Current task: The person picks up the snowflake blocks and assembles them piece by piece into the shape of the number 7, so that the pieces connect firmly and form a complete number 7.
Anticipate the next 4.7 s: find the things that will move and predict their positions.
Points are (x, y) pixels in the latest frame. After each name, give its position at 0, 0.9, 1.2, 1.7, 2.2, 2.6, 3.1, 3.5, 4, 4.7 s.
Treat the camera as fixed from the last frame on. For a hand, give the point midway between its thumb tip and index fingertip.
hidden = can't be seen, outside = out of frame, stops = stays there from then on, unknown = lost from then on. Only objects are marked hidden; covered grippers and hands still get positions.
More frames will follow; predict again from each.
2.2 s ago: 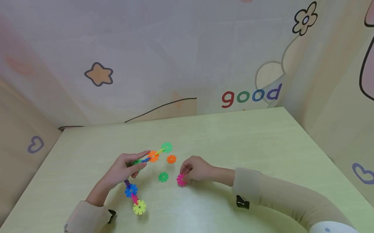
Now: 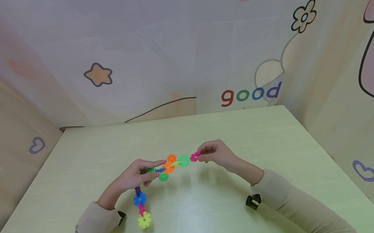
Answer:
multicolored snowflake block chain: (160, 170) (163, 174) (161, 171) (160, 173) (160, 172) (159, 172) (156, 170) (151, 170) (141, 167) (137, 166)
pink snowflake block: (195, 157) (196, 162) (193, 164) (193, 163) (191, 164) (189, 166) (186, 163) (180, 162) (169, 157) (164, 157)
left hand: (167, 165) (170, 167) (172, 164) (180, 166) (183, 164) (183, 165) (180, 163) (174, 162) (165, 158) (161, 157)
right hand: (198, 153) (197, 161) (195, 162) (194, 161) (192, 163) (190, 165) (188, 162) (191, 156) (183, 150) (176, 155)

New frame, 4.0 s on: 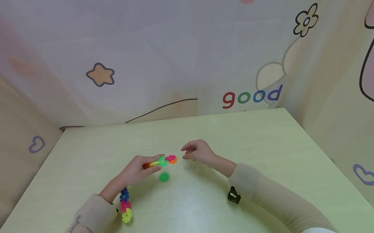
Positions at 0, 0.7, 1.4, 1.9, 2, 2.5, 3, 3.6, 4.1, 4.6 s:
multicolored snowflake block chain: (142, 168) (138, 167) (139, 166) (144, 163) (145, 163) (150, 162) (150, 163) (150, 163) (146, 161) (144, 159)
pink snowflake block: (170, 158) (166, 159) (167, 158) (171, 156) (172, 156) (177, 156) (178, 157) (176, 157) (173, 154) (170, 151)
orange snowflake block: (173, 161) (173, 160) (179, 158) (186, 154) (187, 154) (186, 154) (185, 155) (183, 155) (180, 152) (176, 149)
right hand: (184, 151) (177, 156) (181, 155) (187, 150) (187, 149) (187, 149) (185, 151) (184, 151) (185, 151) (181, 168)

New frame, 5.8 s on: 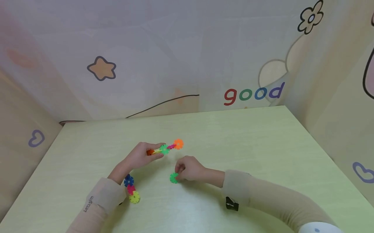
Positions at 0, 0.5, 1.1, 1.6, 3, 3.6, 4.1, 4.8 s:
multicolored snowflake block chain: (146, 154) (149, 156) (154, 161) (163, 165) (167, 164) (165, 165) (162, 172) (163, 172)
pink snowflake block: (171, 147) (175, 150) (180, 157) (179, 161) (182, 161) (185, 162) (189, 163) (191, 165)
orange snowflake block: (179, 144) (182, 148) (187, 155) (186, 159) (188, 160) (191, 159) (196, 161) (198, 165)
green snowflake block: (174, 178) (195, 164) (193, 152) (191, 155) (196, 156) (199, 156) (202, 157) (205, 161)
left hand: (168, 148) (171, 152) (176, 157) (185, 157) (189, 158) (187, 156) (164, 159) (150, 169)
right hand: (179, 173) (198, 160) (194, 151) (193, 153) (198, 155) (200, 155) (204, 156) (207, 159)

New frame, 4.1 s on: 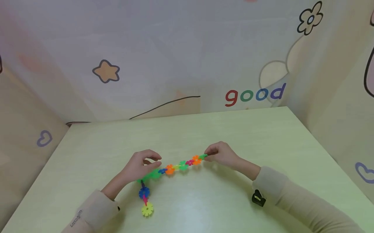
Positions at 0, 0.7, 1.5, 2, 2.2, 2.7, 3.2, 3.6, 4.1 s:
multicolored snowflake block chain: (163, 171) (165, 172) (173, 163) (178, 160) (180, 159) (185, 157) (188, 156) stops
pink snowflake block: (190, 162) (192, 165) (200, 167) (202, 172) (202, 175) (200, 178) stops
orange snowflake block: (196, 161) (199, 164) (207, 169) (209, 177) (208, 180) (205, 185) (202, 188) stops
green snowflake block: (203, 157) (205, 161) (214, 168) (216, 179) (214, 183) (211, 191) (207, 194) stops
left hand: (165, 158) (152, 169) (154, 147) (161, 137) (164, 134) (171, 128) (178, 124) (171, 130) (158, 145)
right hand: (205, 156) (208, 159) (215, 167) (217, 177) (215, 182) (213, 190) (210, 194) (211, 185) (203, 169)

